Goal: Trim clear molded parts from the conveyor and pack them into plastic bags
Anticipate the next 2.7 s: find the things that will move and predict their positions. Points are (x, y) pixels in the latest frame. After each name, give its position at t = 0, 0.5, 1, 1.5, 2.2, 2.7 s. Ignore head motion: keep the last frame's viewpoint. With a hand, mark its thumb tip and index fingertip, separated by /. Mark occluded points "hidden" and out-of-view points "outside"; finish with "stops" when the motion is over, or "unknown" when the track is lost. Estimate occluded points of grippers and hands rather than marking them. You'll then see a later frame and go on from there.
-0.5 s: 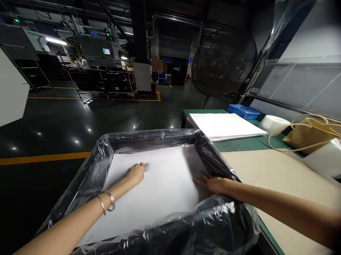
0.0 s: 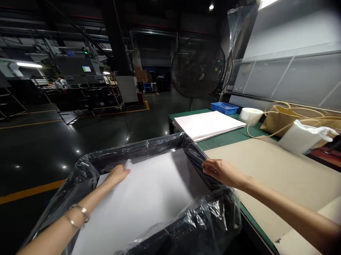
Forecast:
stack of film-wrapped clear parts: (148, 171) (159, 161) (169, 153) (173, 158) (152, 169) (154, 170)
right hand: (202, 172)/(199, 171) (204, 169)/(207, 175) (204, 168)/(207, 174) (192, 164)/(194, 166) (167, 159)/(169, 158) (158, 167)/(160, 168)

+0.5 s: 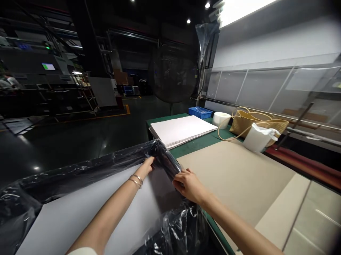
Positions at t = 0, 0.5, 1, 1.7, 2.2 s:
stack of film-wrapped clear parts: (132, 176) (144, 164) (145, 171) (118, 188) (122, 188)
right hand: (175, 181)/(178, 188) (175, 181)/(178, 187) (163, 177)/(166, 179) (140, 173)/(143, 170) (128, 184)/(131, 184)

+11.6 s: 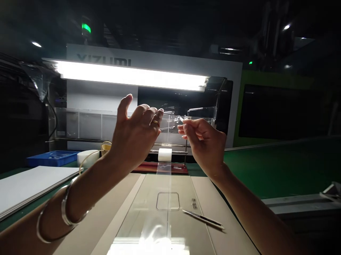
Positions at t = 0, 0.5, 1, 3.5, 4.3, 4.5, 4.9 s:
white-handled trimming knife: (204, 220) (204, 220) (204, 220) outside outside outside outside
clear molded pair of plates on a sprue: (179, 120) (163, 108) (173, 110) outside outside outside outside
left hand: (160, 128)/(165, 117) (145, 117)/(144, 97) (146, 118)/(143, 89) outside outside outside outside
right hand: (185, 128)/(182, 126) (206, 127)/(217, 101) (203, 121)/(204, 103) outside outside outside outside

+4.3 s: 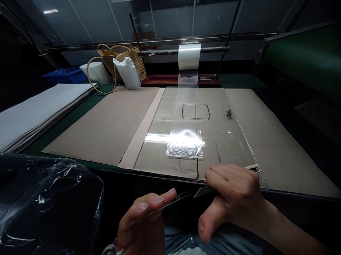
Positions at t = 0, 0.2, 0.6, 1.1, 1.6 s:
clear molded pair of plates on a sprue: (155, 212) (153, 211) (154, 208) (118, 231) (115, 211)
left hand: outside/(142, 211) outside/(145, 209) outside/(141, 205) outside/(145, 197) outside/(151, 190)

